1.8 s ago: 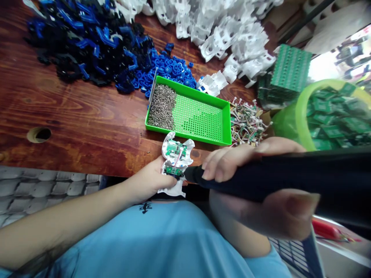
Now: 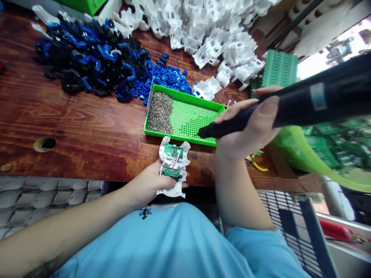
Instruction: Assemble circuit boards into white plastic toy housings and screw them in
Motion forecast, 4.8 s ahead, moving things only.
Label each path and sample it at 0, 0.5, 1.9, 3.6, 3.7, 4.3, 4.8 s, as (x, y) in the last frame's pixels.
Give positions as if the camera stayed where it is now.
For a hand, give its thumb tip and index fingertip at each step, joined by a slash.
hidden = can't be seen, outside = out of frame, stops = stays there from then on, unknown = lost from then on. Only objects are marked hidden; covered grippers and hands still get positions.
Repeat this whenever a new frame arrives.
black electric screwdriver: (293, 104) (278, 94) (269, 179) (293, 172) (307, 138) (304, 108) (301, 110)
left hand: (179, 187)/(186, 168) (180, 185)/(186, 167) (177, 186)/(186, 163) (182, 182)/(184, 164) (182, 183)/(184, 165) (182, 178)/(187, 166) (185, 179)/(186, 166)
right hand: (268, 100)/(262, 94) (239, 99)/(235, 95) unknown

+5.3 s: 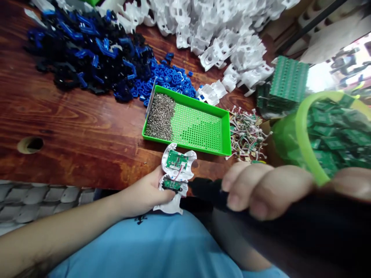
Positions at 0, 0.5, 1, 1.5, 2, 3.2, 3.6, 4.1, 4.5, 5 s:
black electric screwdriver: hidden hidden hidden (295, 162) (319, 134) (294, 188) hidden (229, 217) (229, 219) (234, 232)
left hand: (178, 194)/(183, 169) (176, 195)/(184, 165) (176, 196)/(184, 165) (179, 193)/(184, 174) (181, 191)/(184, 175) (179, 193)/(185, 171) (181, 197)/(186, 162) (183, 196)/(185, 162) (184, 194)/(186, 161) (185, 193)/(188, 164)

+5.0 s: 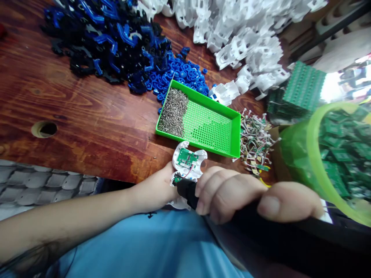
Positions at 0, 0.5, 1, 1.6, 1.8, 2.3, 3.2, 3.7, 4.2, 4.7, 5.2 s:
black electric screwdriver: (275, 236) (331, 158) (346, 154) (338, 155) (330, 161) (297, 169) (286, 171) (338, 202) outside stops
white toy housing with circuit boards: (185, 175) (184, 177) (184, 179) (185, 178) (185, 178) (185, 178) (186, 180) (182, 179) (186, 206) (186, 213) (189, 207)
left hand: (195, 191)/(198, 162) (189, 190)/(194, 171) (192, 187)/(191, 173) (193, 187)/(193, 172) (191, 187)/(193, 171) (194, 190)/(196, 166) (188, 189)/(194, 168) (188, 201)/(192, 171) (183, 240)/(196, 198) (188, 233)/(190, 181) (188, 230)/(193, 178)

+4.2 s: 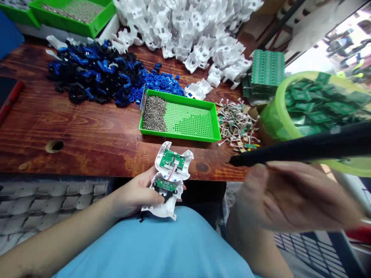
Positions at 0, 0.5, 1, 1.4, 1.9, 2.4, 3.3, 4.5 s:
white toy housing with circuit boards: (168, 180) (168, 183) (169, 178) (171, 179) (171, 179) (172, 178) (179, 191) (192, 214)
left hand: (165, 204)/(178, 174) (173, 203)/(173, 164) (172, 198)/(173, 159) (172, 202)/(177, 172) (171, 200)/(179, 166) (168, 197)/(176, 176) (156, 202)/(179, 186) (191, 235)/(209, 201)

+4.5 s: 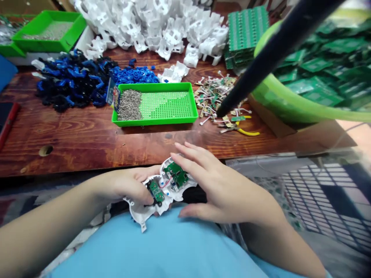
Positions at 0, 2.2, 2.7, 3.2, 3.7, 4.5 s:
white toy housing with circuit boards: (162, 190) (223, 179) (227, 181) (240, 183) hidden hidden
right hand: (182, 212)/(172, 158) (224, 178)/(226, 180) (221, 179)/(223, 182) (228, 184)/(228, 184) (280, 168)/(269, 168) (288, 85)/(299, 79)

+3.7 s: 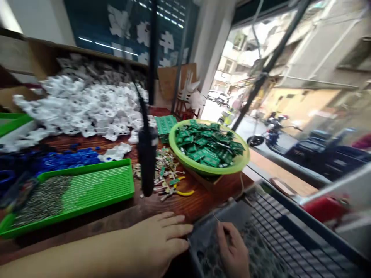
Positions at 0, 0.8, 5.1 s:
left hand: (171, 253)/(189, 245) (117, 148)/(115, 145) unknown
right hand: (217, 225)/(213, 228) (195, 154)/(199, 149) unknown

